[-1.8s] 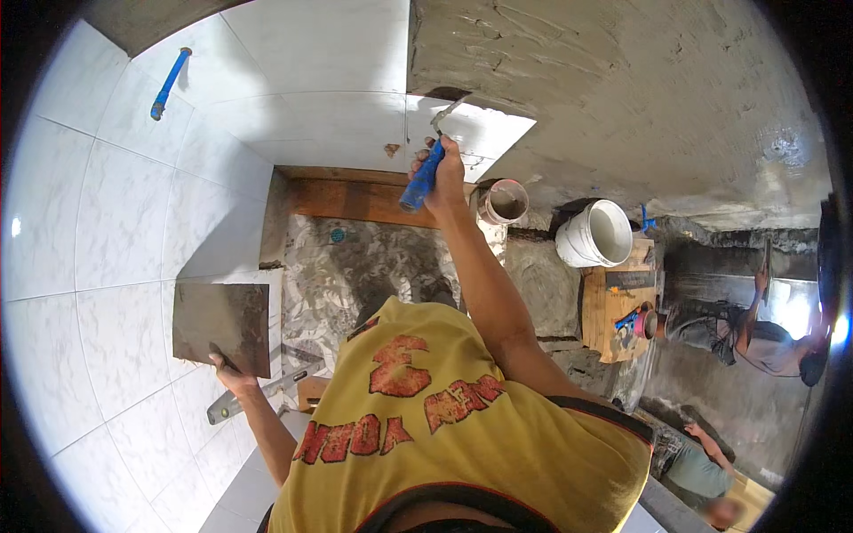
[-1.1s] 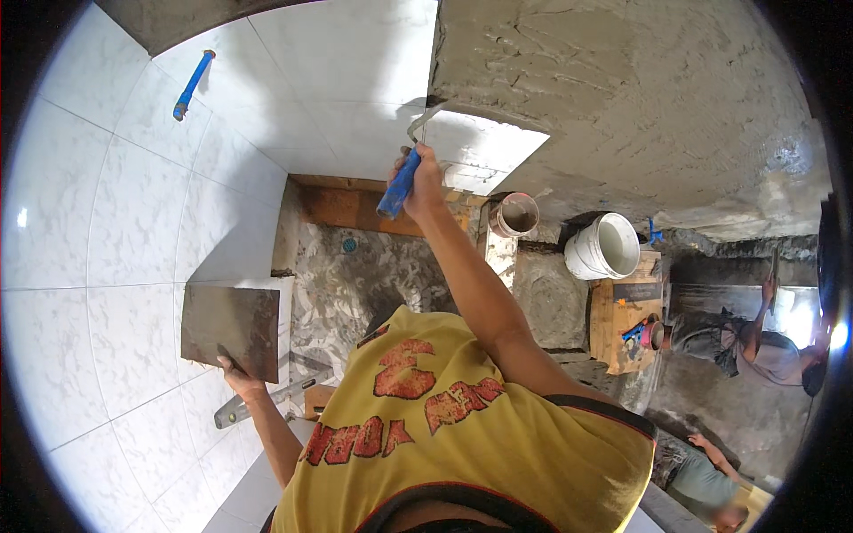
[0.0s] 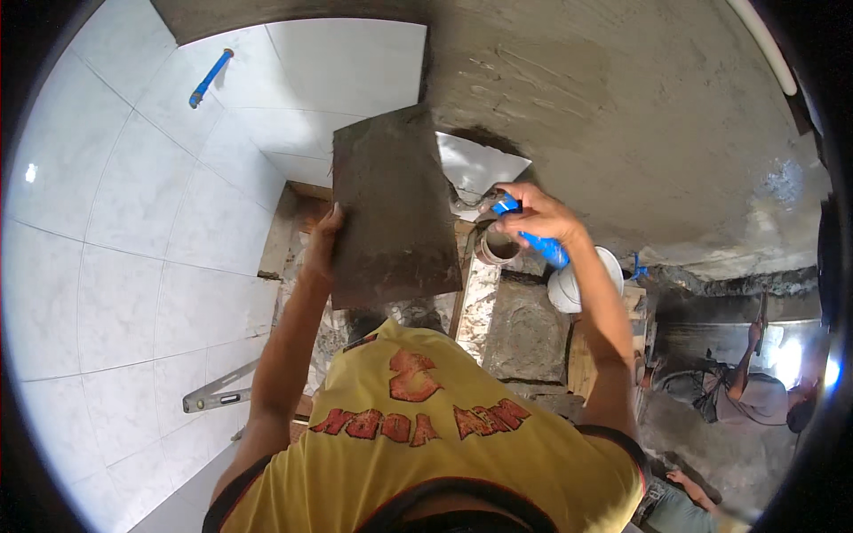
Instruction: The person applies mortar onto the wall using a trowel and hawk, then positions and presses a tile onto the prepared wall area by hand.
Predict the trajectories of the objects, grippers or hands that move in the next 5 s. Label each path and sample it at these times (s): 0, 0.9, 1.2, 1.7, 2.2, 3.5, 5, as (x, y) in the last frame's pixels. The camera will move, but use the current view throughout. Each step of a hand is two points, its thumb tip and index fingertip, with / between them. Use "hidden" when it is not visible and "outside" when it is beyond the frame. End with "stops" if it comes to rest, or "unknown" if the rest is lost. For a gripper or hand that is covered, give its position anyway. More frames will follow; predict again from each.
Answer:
blue-handled trowel: (490, 204) (546, 221) (585, 183) (569, 161) (473, 128) (454, 161) (479, 86)
rectangular mortar-covered tile (hawk): (392, 211) (263, 240) (257, 264) (248, 277) (243, 284) (282, 232) (255, 233)
left hand: (337, 199)/(351, 198) (225, 256)/(242, 247) (221, 283)/(235, 271) (218, 299)/(235, 285) (213, 306)/(225, 297) (245, 243)/(267, 234) (223, 243)/(245, 234)
right hand: (499, 219)/(484, 201) (552, 234)/(559, 222) (594, 196)/(595, 181) (583, 169)/(580, 163) (488, 141)/(488, 128) (461, 185)/(464, 166) (486, 101)/(495, 91)

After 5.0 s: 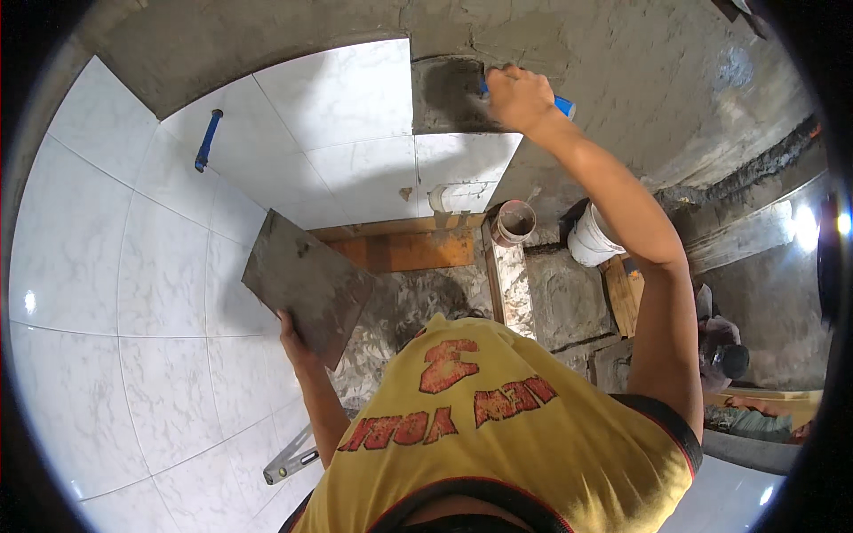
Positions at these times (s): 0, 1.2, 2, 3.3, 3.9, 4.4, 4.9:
blue-handled trowel: (482, 84) (609, 64) (522, 49) outside (564, 7) (535, 59) (599, 3)
rectangular mortar-covered tile (hawk): (308, 286) (419, 172) (321, 268) (278, 260) (312, 250) (373, 238) (347, 280)
left hand: (279, 307)/(297, 292) (375, 198)/(379, 183) (316, 316)/(312, 296) (265, 304)/(265, 278) (293, 293)/(302, 264) (345, 274)/(352, 243) (329, 317)/(333, 285)
right hand: (494, 95)/(497, 84) (611, 84)/(614, 78) (531, 62)/(534, 46) outside (570, 20)/(572, 10) (538, 72)/(541, 55) (602, 14)/(608, 6)

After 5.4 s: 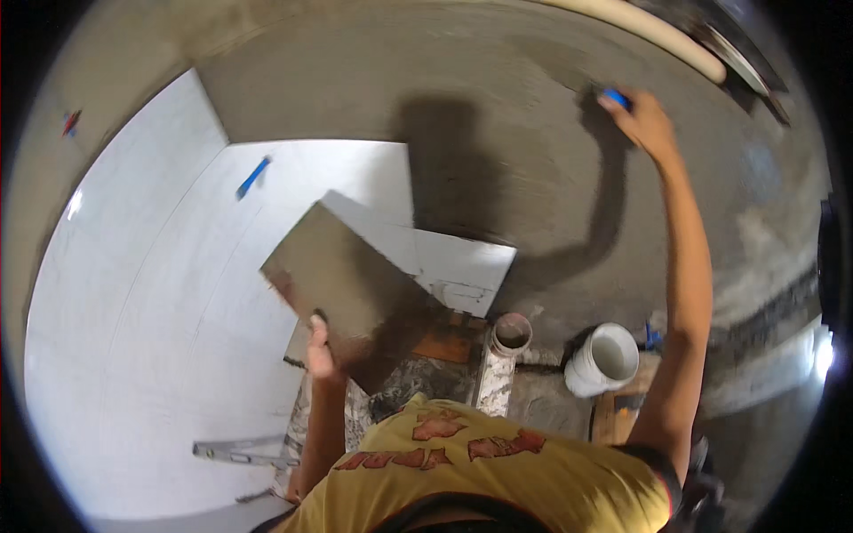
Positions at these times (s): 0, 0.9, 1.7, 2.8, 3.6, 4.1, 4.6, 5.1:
blue-handled trowel: (600, 92) (564, 408) (513, 456) (534, 418) (539, 436) (539, 449) (530, 424) (539, 436)
rectangular mortar-covered tile (hawk): (349, 294) (463, 362) (503, 411) (407, 401) (437, 396) (442, 391) (466, 390) (509, 397)
left hand: (318, 311)/(336, 292) (456, 329)/(468, 351) (506, 394)/(500, 396) (402, 388)/(398, 398) (428, 382)/(426, 388) (433, 382)/(430, 384) (458, 382)/(455, 383) (503, 394)/(501, 396)
right hand: (608, 103)/(624, 99) (546, 428)/(558, 417) (509, 462)/(516, 460) (531, 424)/(532, 426) (532, 434)/(536, 439) (532, 451)/(534, 456) (527, 427)/(524, 433) (536, 435)/(532, 440)

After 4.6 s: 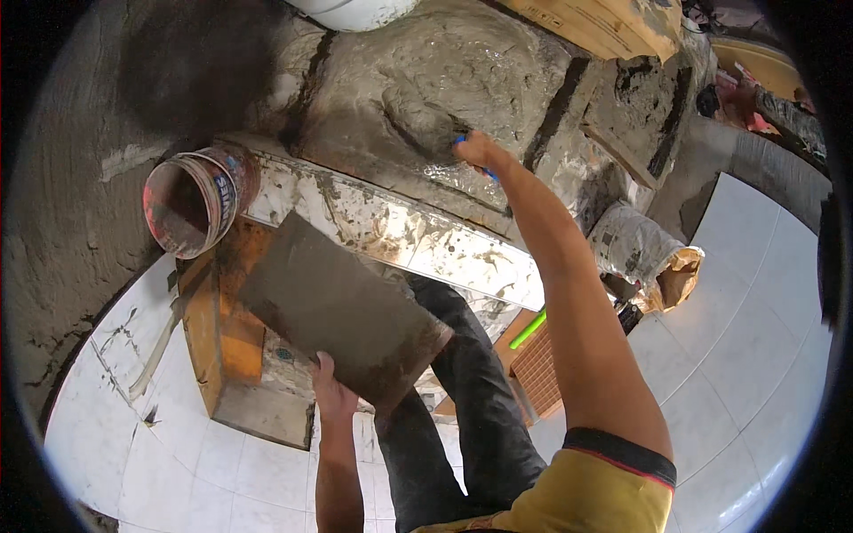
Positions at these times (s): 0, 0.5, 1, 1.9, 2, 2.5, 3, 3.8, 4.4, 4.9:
blue-handled trowel: (453, 139) (497, 158) (510, 270) hidden hidden hidden hidden hidden hidden hidden
rectangular mortar-covered tile (hawk): (343, 310) (376, 200) (419, 157) outside hidden hidden hidden hidden hidden hidden
left hand: (323, 349)/(326, 330) (365, 221)/(370, 211) (408, 220)/(430, 204) outside outside unknown
right hand: (457, 149)/(466, 155) (493, 169)/(498, 175) (511, 305)/(540, 274) unknown

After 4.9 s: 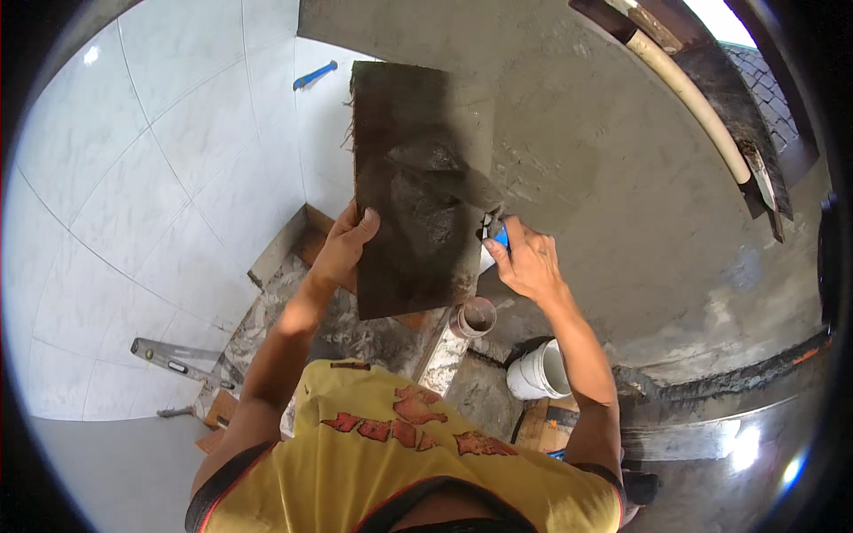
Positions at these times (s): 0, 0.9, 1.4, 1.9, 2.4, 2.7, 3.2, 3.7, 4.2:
blue-handled trowel: (490, 223) (343, 50) (342, 28) (346, 12) outside outside outside (402, 27) (424, 214)
rectangular mortar-covered tile (hawk): (421, 187) (279, 207) (286, 202) (280, 208) (288, 205) (279, 206) (294, 185) (299, 203) (323, 232)
left hand: (370, 203)/(384, 194) (250, 215)/(265, 217) (257, 209)/(273, 210) (253, 212)/(269, 214) (259, 208)/(278, 211) (254, 211)/(269, 213) (270, 188)/(282, 193) (275, 205)/(289, 208) (275, 214)/(299, 218)
right hand: (489, 237)/(507, 226) (341, 58)/(362, 54) (337, 29)/(360, 31) (342, 14)/(371, 16) outside outside outside (391, 29)/(413, 39) (436, 201)/(444, 226)

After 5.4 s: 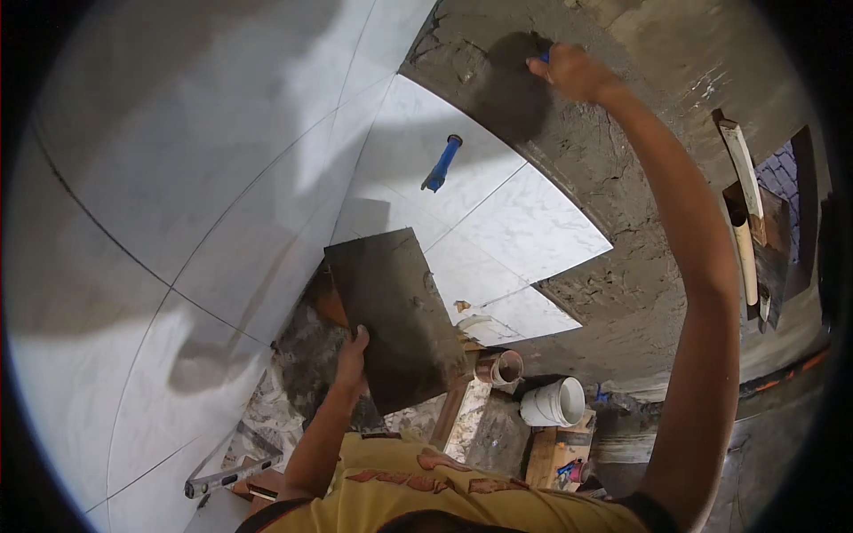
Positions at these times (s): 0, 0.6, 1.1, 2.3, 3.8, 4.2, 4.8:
blue-handled trowel: (536, 56) (541, 53) (497, 64) (543, 36) (610, 360) (536, 372) (563, 385)
rectangular mortar-covered tile (hawk): (395, 318) (390, 312) (389, 318) (388, 321) (525, 394) (480, 375) (478, 365)
left hand: (361, 321)/(375, 317) (358, 313)/(369, 308) (356, 317)/(369, 312) (361, 320)/(371, 315) (493, 390)/(501, 378) (433, 375)/(447, 359) (438, 368)/(443, 355)
right hand: (526, 59)/(552, 66) (537, 61)/(570, 78) (497, 77)/(522, 79) (536, 49)/(556, 48) (604, 378)/(604, 369) (527, 392)/(535, 385) (563, 399)/(553, 399)

